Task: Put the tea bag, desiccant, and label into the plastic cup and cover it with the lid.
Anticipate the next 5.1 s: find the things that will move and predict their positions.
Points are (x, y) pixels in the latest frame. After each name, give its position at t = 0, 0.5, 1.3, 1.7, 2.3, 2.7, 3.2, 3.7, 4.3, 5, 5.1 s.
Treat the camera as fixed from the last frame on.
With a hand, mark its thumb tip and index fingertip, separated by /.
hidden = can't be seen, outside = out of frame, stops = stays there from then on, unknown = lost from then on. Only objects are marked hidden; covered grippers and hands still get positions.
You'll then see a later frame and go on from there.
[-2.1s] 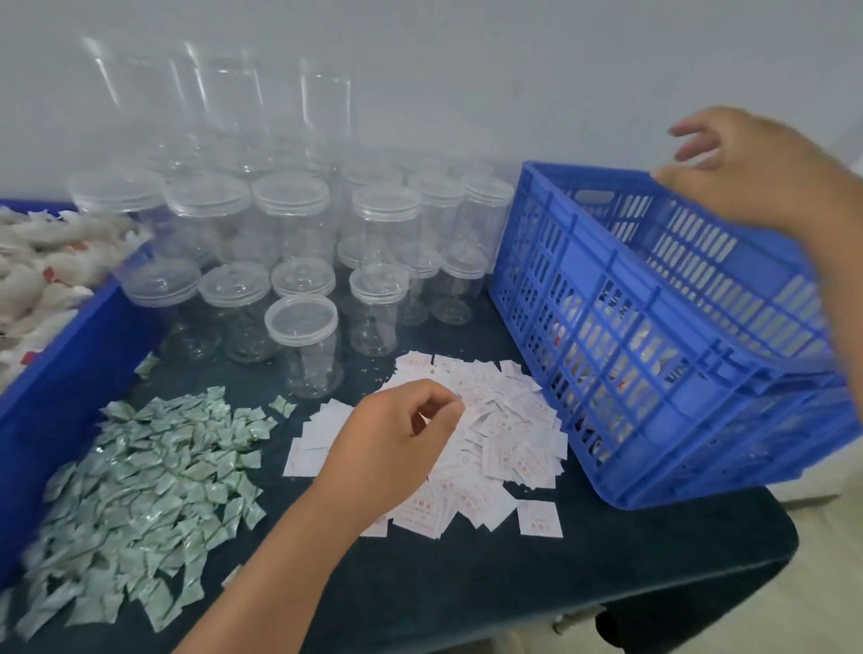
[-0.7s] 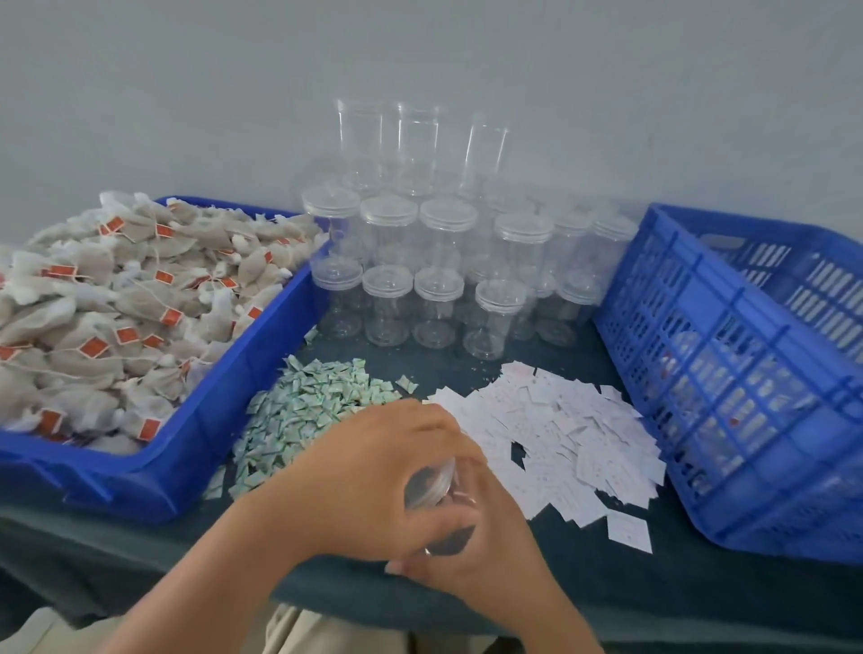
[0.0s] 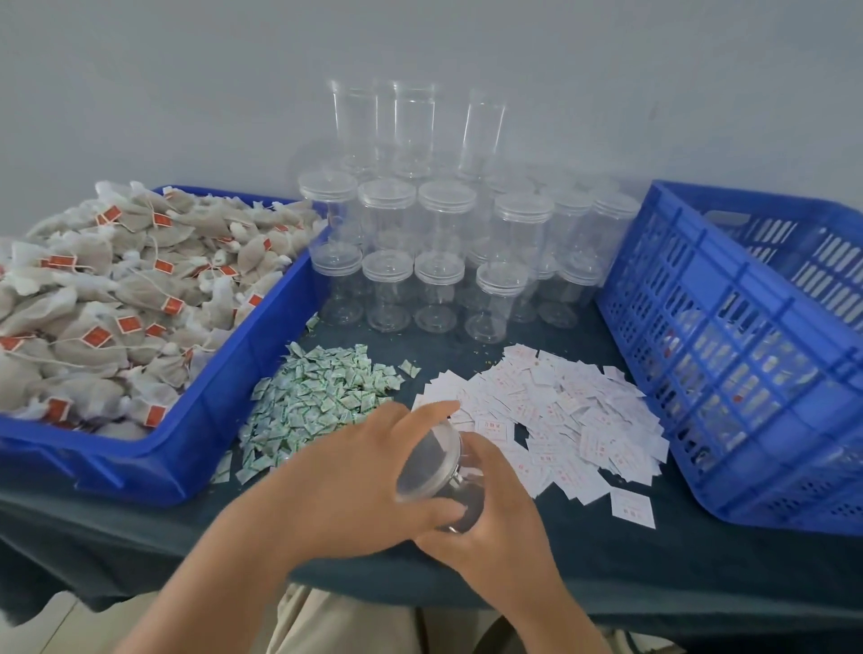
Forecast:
clear plastic cup: (456, 491) (503, 456) (410, 462) (439, 451) (411, 461) (419, 463) (418, 469) (410, 476) (408, 465) (405, 474) (412, 487)
clear round lid: (425, 460) (415, 421) hidden hidden hidden hidden hidden hidden hidden hidden hidden
bunch of white tea bags: hidden hidden hidden (180, 346) (325, 255) (448, 358) (422, 423) (410, 481) (405, 476) (403, 494) (410, 502)
white tea bag with orange tag: hidden hidden hidden hidden hidden hidden hidden hidden hidden (411, 446) (418, 473)
left hand: (466, 504)/(458, 401) (402, 399)/(402, 414) (216, 312)/(223, 281) (176, 324)/(193, 322) (315, 231)/(311, 227) (450, 343)/(444, 340) (424, 391)/(403, 388) (430, 447)/(424, 443) (197, 351)/(206, 355) (421, 415)/(431, 428) (428, 446)/(413, 471)
right hand: (407, 532)/(442, 444) (458, 492)/(510, 426) (369, 502)/(414, 435) (403, 477)/(428, 433) (377, 499)/(417, 431) (381, 496)/(422, 432) (381, 490)/(425, 427) (372, 505)/(417, 434) stops

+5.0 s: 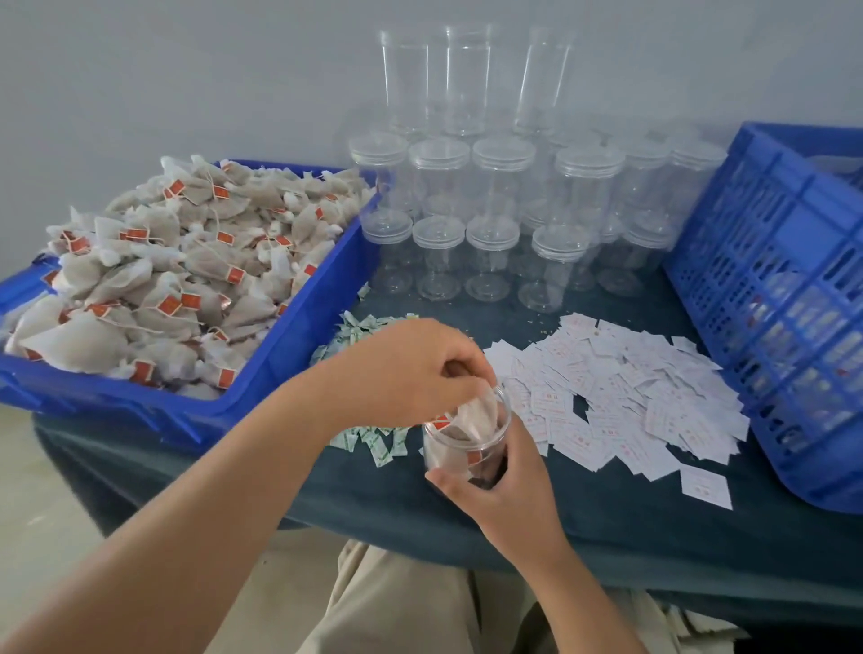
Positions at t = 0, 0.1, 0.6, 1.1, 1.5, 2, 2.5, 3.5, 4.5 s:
clear plastic cup: (465, 440) (472, 453) (475, 431) (471, 429) (468, 429) (488, 434) (605, 441) (567, 447) (566, 457)
clear round lid: hidden hidden hidden hidden hidden hidden hidden (495, 408) (505, 385)
bunch of white tea bags: (462, 460) (469, 468) (469, 460) (467, 458) (465, 456) (484, 464) (587, 462) (562, 476) (557, 488)
white tea bag with orange tag: (472, 413) (479, 440) (471, 429) (467, 429) (465, 428) (476, 434) (582, 436) hidden hidden
green desiccant packet: hidden hidden hidden hidden (389, 339) (491, 433) (596, 440) hidden hidden
white paper label with red print: hidden hidden hidden hidden hidden hidden (549, 394) (561, 437) (558, 449)
left hand: (483, 381)/(492, 395) (489, 413)/(474, 438) (404, 396)/(398, 372) (405, 316)/(399, 312) (401, 330)/(385, 334) (482, 348)/(486, 336) (548, 398)/(540, 386) (541, 341)/(538, 344) (509, 382)/(485, 390)
right hand: (428, 472)/(468, 404) (428, 472)/(469, 401) (439, 472)/(481, 402) (434, 472)/(478, 405) (432, 471)/(475, 402) (446, 478)/(500, 406) (560, 467)/(617, 416) (525, 481)/(580, 419) (524, 487)/(580, 420)

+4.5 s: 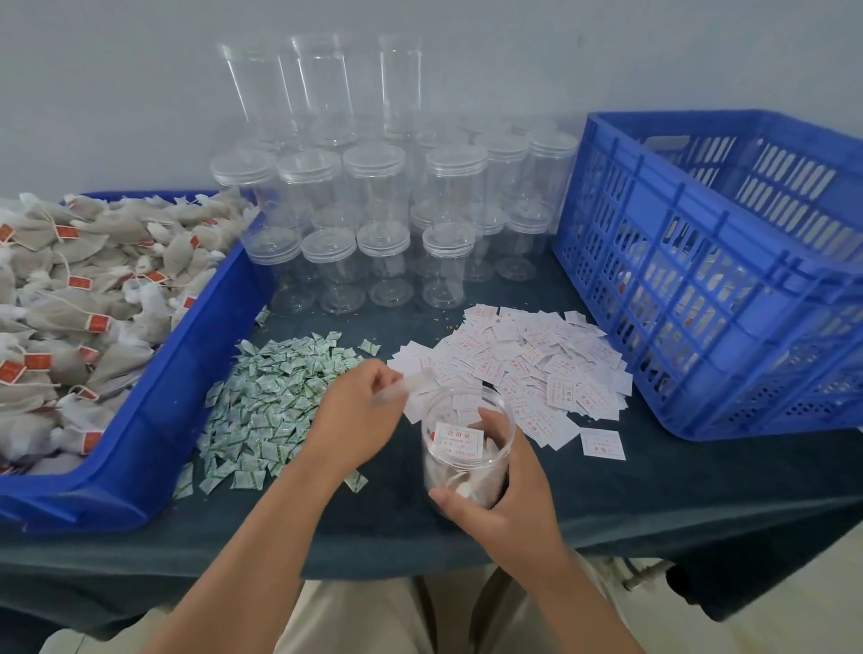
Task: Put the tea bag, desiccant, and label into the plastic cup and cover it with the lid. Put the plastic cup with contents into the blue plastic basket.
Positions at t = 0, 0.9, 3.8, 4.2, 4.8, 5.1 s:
clear plastic cup: (467, 446) (448, 456) hidden hidden hidden hidden
clear round lid: (403, 388) (426, 434) hidden hidden hidden hidden
bunch of white tea bags: (462, 479) (438, 460) hidden hidden hidden hidden
white paper label with red print: (458, 441) (432, 436) hidden hidden hidden hidden
left hand: (409, 384)/(389, 397) (489, 499)/(477, 386) outside/(802, 282) (573, 339)/(561, 352) (395, 175)/(365, 142) (406, 187)/(370, 150)
right hand: (430, 486)/(476, 408) (407, 515)/(440, 432) (761, 206)/(772, 177) (562, 245)/(563, 267) (450, 392)/(476, 424) (453, 394)/(479, 420)

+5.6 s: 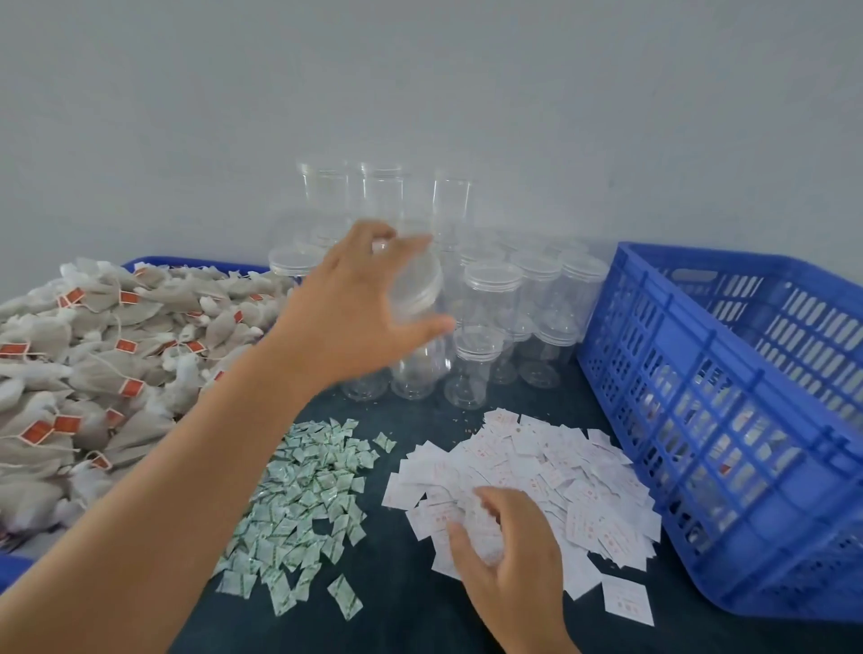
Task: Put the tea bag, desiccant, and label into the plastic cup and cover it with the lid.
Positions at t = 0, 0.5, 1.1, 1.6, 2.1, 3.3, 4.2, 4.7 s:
clear plastic cup: (417, 330) (378, 606) (415, 580) (445, 558) (509, 527) (435, 552) (419, 560) (420, 554)
clear round lid: (409, 279) (351, 578) (400, 536) (421, 535) (404, 519) (388, 530) (388, 530) hidden
bunch of white tea bags: hidden hidden hidden hidden hidden (181, 392) (224, 342) (425, 440)
left hand: (456, 321)/(431, 233) (386, 627)/(400, 518) (436, 524)/(393, 496) (450, 549)/(416, 491) (394, 484)/(375, 519) (168, 408)/(187, 377) (205, 307)/(212, 298) (422, 414)/(447, 408)
right hand: (447, 522)/(469, 500) (338, 650)/(356, 525) (392, 594)/(428, 515) (437, 574)/(459, 504) (453, 557)/(533, 484) (390, 601)/(443, 509) (371, 600)/(436, 511) (365, 603)/(435, 506)

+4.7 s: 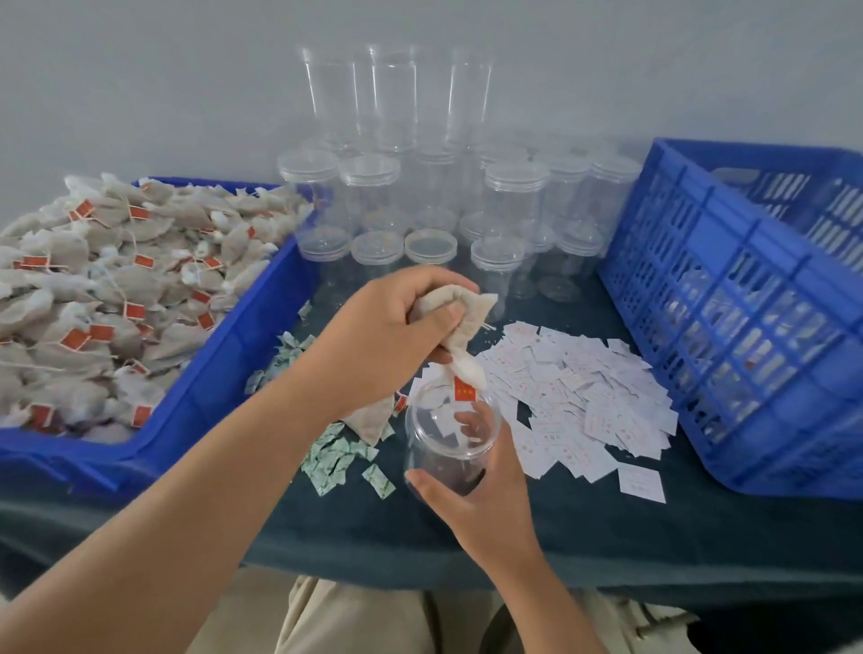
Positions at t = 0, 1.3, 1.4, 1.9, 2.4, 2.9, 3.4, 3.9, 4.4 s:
bunch of white tea bags: (456, 328) (444, 450) (446, 451) (447, 452) (447, 455) (441, 468) (437, 467) stops
white tea bag with orange tag: (371, 418) (371, 418) (371, 418) (377, 399) (445, 348) (448, 446) (437, 441) stops
white tea bag with orange tag: hidden hidden hidden hidden hidden hidden hidden (207, 299) (407, 336)
left hand: (453, 303)/(478, 295) (446, 392)/(448, 373) (452, 392)/(456, 365) (381, 416)/(365, 405) (451, 369)/(437, 348) (215, 306)/(225, 299) (151, 322)/(136, 350) (196, 259)/(194, 308) (428, 357)/(413, 315)

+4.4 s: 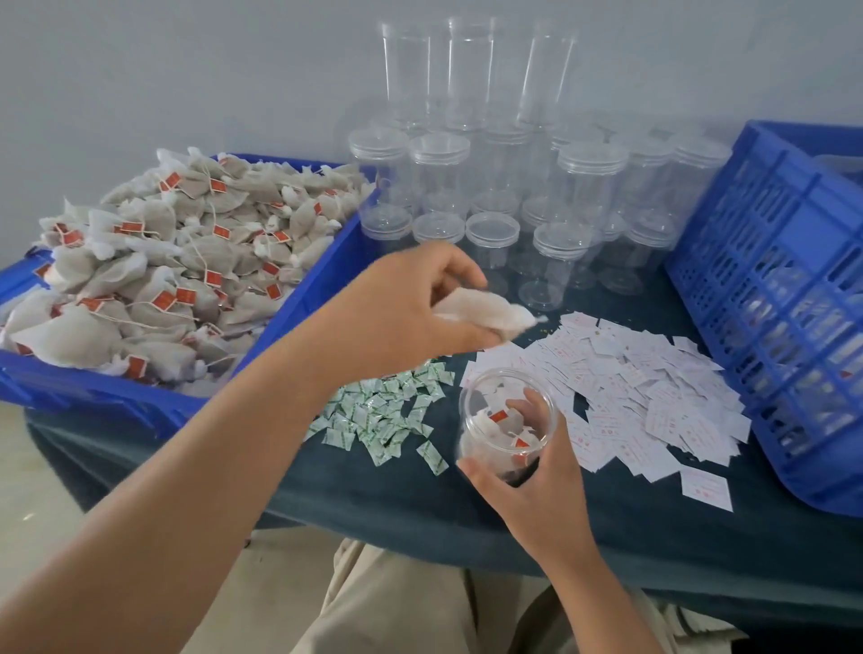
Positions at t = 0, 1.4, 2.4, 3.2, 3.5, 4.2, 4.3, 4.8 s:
clear plastic cup: (504, 427) (524, 423) (615, 445) (607, 450) (575, 446) (572, 446) (567, 452) (552, 460)
clear round lid: hidden (504, 417) (504, 417) (504, 417) (504, 417) (516, 389) (522, 369) (573, 435)
bunch of white tea bags: (496, 446) (507, 444) (593, 464) (588, 474) (568, 468) (568, 471) (565, 478) (547, 467)
white tea bag with orange tag: (485, 314) (533, 430) (623, 456) (618, 458) (587, 448) (581, 452) (577, 457) hidden
green desiccant packet: hidden hidden (582, 448) (585, 448) (553, 451) (543, 457) (537, 463) hidden
white paper label with red print: hidden hidden (524, 401) (549, 365) (582, 403) (561, 433) (558, 436) (545, 434)
left hand: (507, 336)/(492, 294) (429, 407)/(423, 406) (519, 409)/(509, 411) (543, 353)/(546, 353) (579, 379)/(597, 385) (508, 398)/(512, 369) (513, 369)/(520, 367) (607, 512)/(598, 390)
right hand: (460, 468)/(520, 394) (486, 454)/(539, 389) (562, 453)/(650, 412) (565, 460)/(629, 412) (532, 467)/(585, 410) (530, 478)/(584, 409) (528, 482)/(581, 409) (512, 494)/(544, 428)

